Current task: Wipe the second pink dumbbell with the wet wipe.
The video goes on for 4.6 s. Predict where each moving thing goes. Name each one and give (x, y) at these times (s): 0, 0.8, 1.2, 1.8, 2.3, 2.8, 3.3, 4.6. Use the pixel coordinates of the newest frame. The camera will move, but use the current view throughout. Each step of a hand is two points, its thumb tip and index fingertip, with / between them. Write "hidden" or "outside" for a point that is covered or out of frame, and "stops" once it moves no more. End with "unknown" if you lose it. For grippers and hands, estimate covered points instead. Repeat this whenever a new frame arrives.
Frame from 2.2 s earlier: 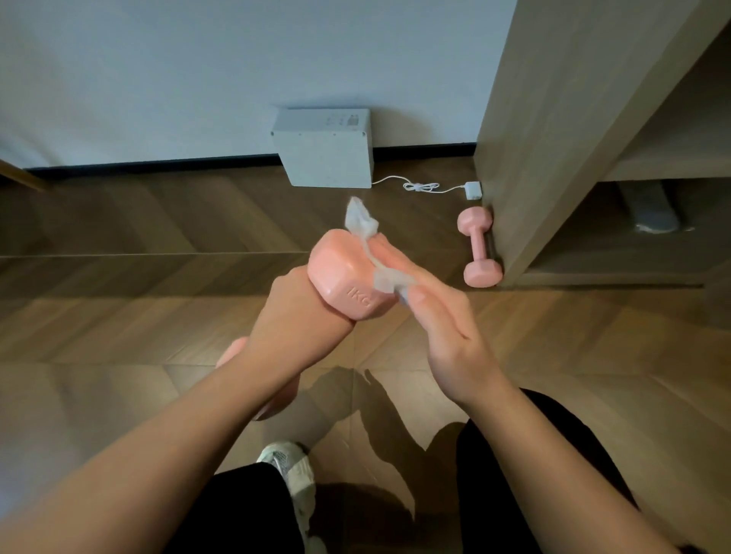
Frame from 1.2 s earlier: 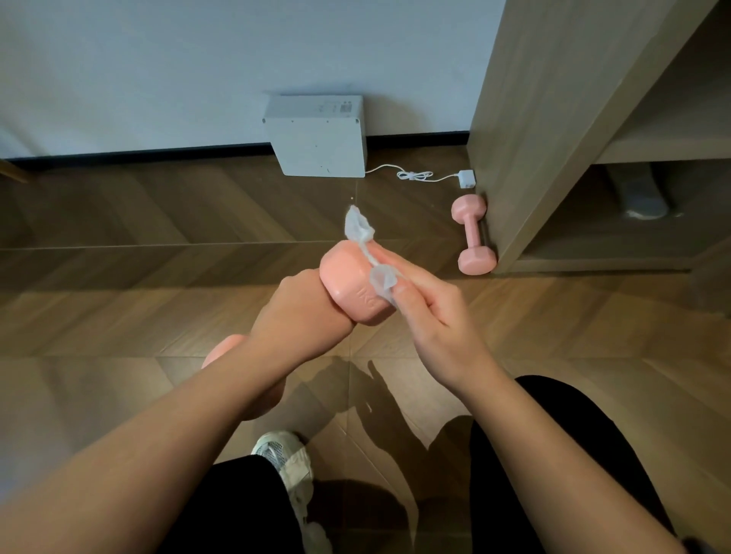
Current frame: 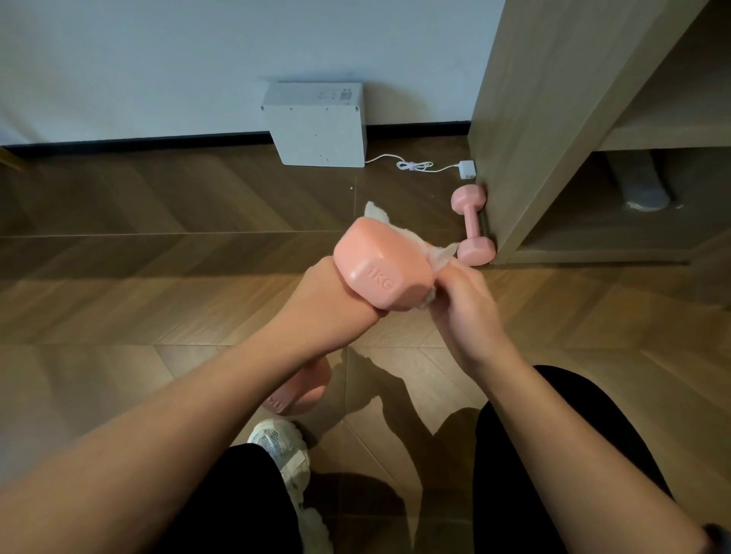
pink dumbbell: (339, 320) (328, 334) (323, 336) (312, 327) (305, 315) (307, 329) (300, 328) (307, 335)
white wet wipe: (411, 240) (382, 246) (383, 250) (385, 257) (419, 267) (434, 258) (386, 273) (381, 304)
left hand: (384, 300)/(383, 281) (365, 311)/(364, 313) (363, 313)/(358, 314) (347, 300)/(343, 313) (346, 295)/(338, 306) (358, 316)/(346, 321) (350, 312)/(341, 313) (356, 322)/(351, 317)
right hand: (421, 259)/(393, 276) (404, 266)/(380, 277) (413, 280)/(384, 250) (403, 274)/(390, 237) (433, 236)/(417, 203) (469, 218)/(447, 217) (416, 241)/(385, 239) (398, 293)/(366, 281)

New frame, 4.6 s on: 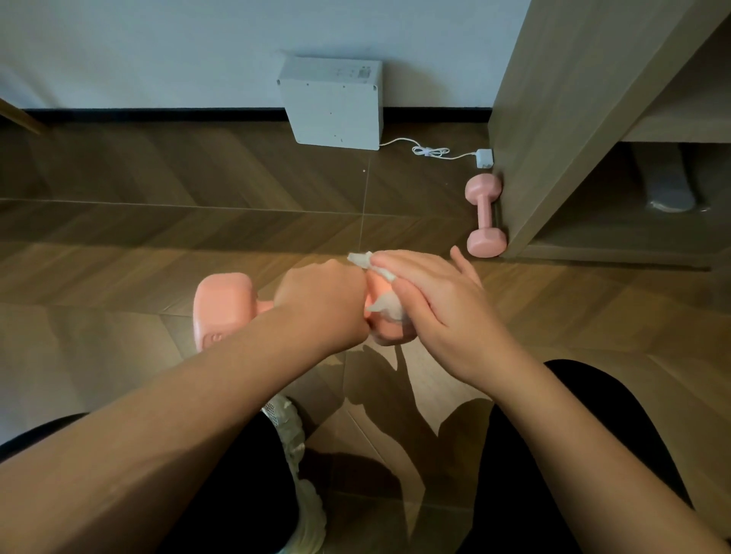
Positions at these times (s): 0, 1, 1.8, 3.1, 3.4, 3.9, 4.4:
pink dumbbell: (306, 311) (359, 348) (347, 340) (350, 337) (352, 337) (362, 344) (365, 343)
white wet wipe: (382, 283) (390, 251) (391, 247) (415, 254) (411, 250) (430, 234) (437, 227)
left hand: (355, 301)/(352, 296) (405, 309)/(403, 304) (391, 303)/(387, 317) (411, 298)/(411, 300) (413, 300)/(414, 303) (428, 305)/(426, 309) (431, 307)/(431, 306)
right hand: (399, 272)/(368, 259) (412, 249)/(391, 222) (404, 241)/(392, 216) (415, 241)/(398, 216) (416, 236)/(400, 219) (432, 231)/(406, 219) (428, 233)/(414, 222)

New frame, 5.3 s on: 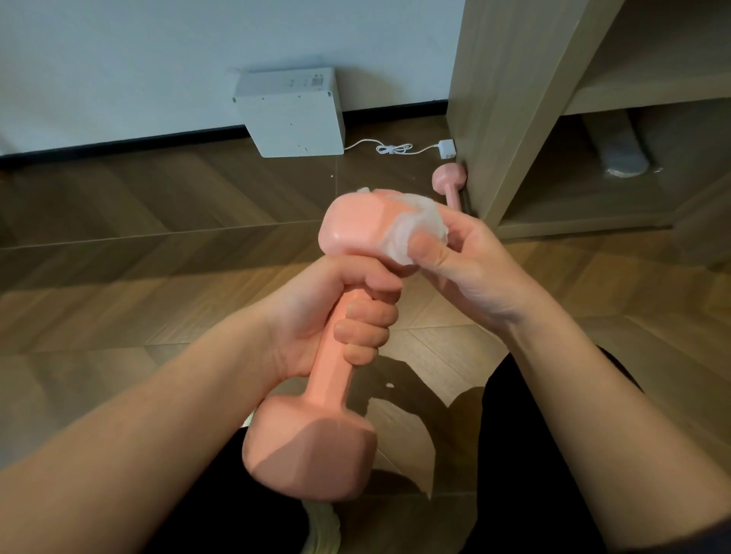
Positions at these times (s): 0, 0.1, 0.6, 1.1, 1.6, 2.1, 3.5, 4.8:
pink dumbbell: (340, 340) (344, 341) (344, 349) (353, 331) (344, 341) (347, 330) (345, 327) (333, 326)
white wet wipe: (411, 225) (418, 228) (426, 240) (402, 239) (404, 203) (364, 210) (376, 192) (349, 212)
left hand: (405, 297)/(367, 299) (404, 289)/(368, 295) (408, 306)/(381, 314) (398, 293)/(398, 299) (399, 296)/(394, 299) (388, 271)/(376, 277) (371, 265)/(375, 279) (315, 216)/(380, 273)
right hand: (410, 236)/(376, 200) (413, 238)/(376, 200) (418, 245)/(368, 219) (399, 249)/(373, 226) (402, 213)/(375, 222) (383, 228)/(371, 198) (382, 213)/(364, 221) (367, 234)/(350, 195)

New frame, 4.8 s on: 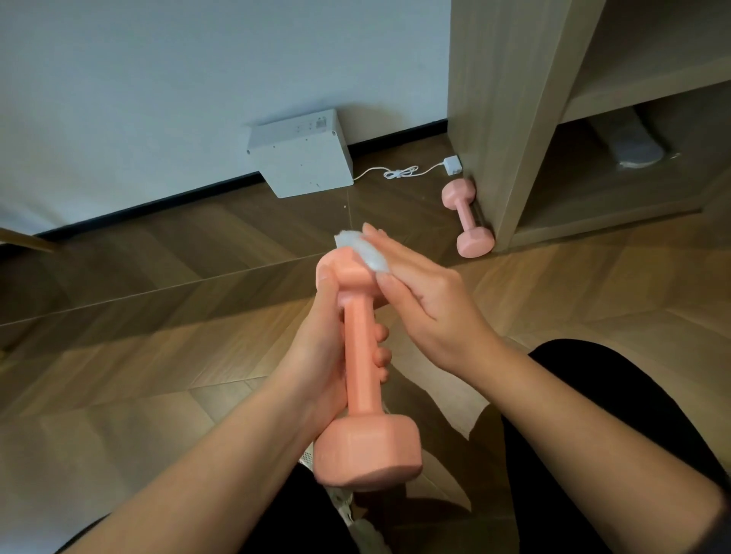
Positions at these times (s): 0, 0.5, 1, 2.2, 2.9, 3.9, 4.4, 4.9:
pink dumbbell: (361, 359) (338, 340) (331, 332) (333, 315) (349, 336) (342, 352) (358, 366) (371, 392)
white wet wipe: (363, 250) (343, 231) (348, 225) (401, 219) (405, 232) (395, 261) (397, 259) (402, 276)
left hand: (333, 258)/(399, 303) (307, 242)/(372, 286) (290, 239)/(359, 278) (355, 234)/(350, 262) (421, 282)/(394, 293) (429, 317)/(404, 333) (424, 297)/(406, 348) (414, 290)/(417, 357)
right hand: (382, 268)/(363, 235) (356, 257)/(337, 220) (363, 258)/(345, 229) (425, 213)/(368, 224) (436, 217)/(390, 242) (422, 237)/(406, 271) (425, 241)/(408, 275) (430, 233)/(431, 270)

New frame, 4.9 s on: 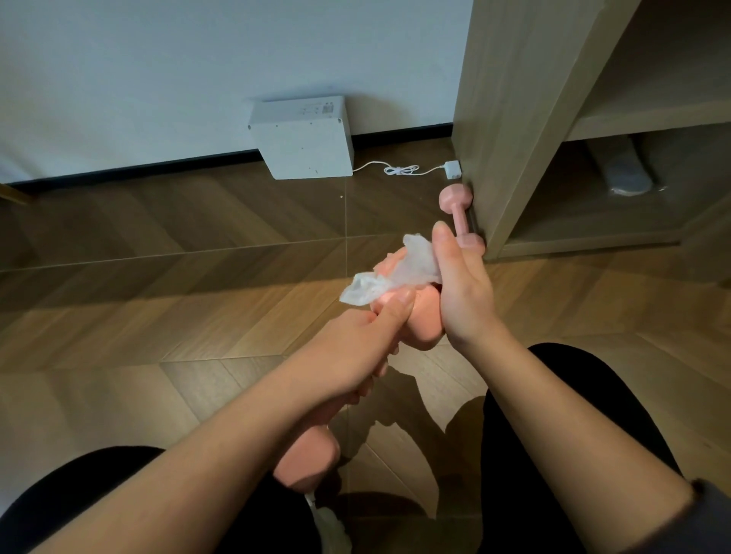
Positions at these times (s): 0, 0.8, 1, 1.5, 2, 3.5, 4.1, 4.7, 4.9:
pink dumbbell: (356, 380) (379, 381) (372, 361) (369, 348) (366, 350) (371, 331) (373, 331) (377, 334) (388, 324)
white wet wipe: (400, 270) (411, 270) (378, 251) (419, 252) (395, 273) (411, 251) (406, 251) (408, 252) (426, 248)
left hand: (412, 284)/(405, 351) (421, 347)/(420, 345) (405, 322)/(405, 317) (393, 316)/(388, 309) (392, 321)/(393, 315) (401, 314)/(400, 290) (390, 308)/(392, 289) (405, 310)/(404, 302) (391, 295)/(408, 282)
right hand: (432, 230)/(429, 266) (432, 221)/(424, 267) (400, 255)/(388, 242) (433, 238)/(413, 228) (416, 254)/(395, 250) (396, 266)/(413, 223) (394, 269)/(411, 221) (395, 266)/(411, 219) (405, 256)/(424, 210)

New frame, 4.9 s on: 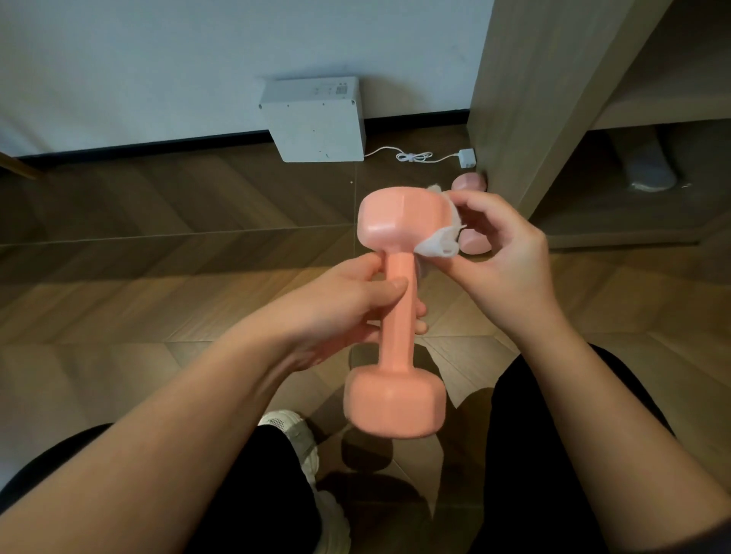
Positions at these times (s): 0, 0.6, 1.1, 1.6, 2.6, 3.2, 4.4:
pink dumbbell: (399, 312) (394, 314) (402, 309) (417, 320) (414, 310) (413, 304) (404, 306)
white wet wipe: (442, 235) (447, 239) (458, 231) (463, 236) (468, 225) (476, 225) (463, 222)
left hand: (402, 283)/(421, 270) (426, 290)/(406, 277) (414, 275)/(438, 273) (445, 299)/(442, 301) (446, 290)/(444, 300) (436, 277)/(440, 291) (440, 277)/(431, 290)
right hand: (419, 242)/(441, 195) (423, 244)/(442, 195) (432, 235)/(454, 189) (433, 246)/(457, 195) (440, 240)/(463, 190) (439, 238)/(464, 185) (437, 244)/(476, 183)

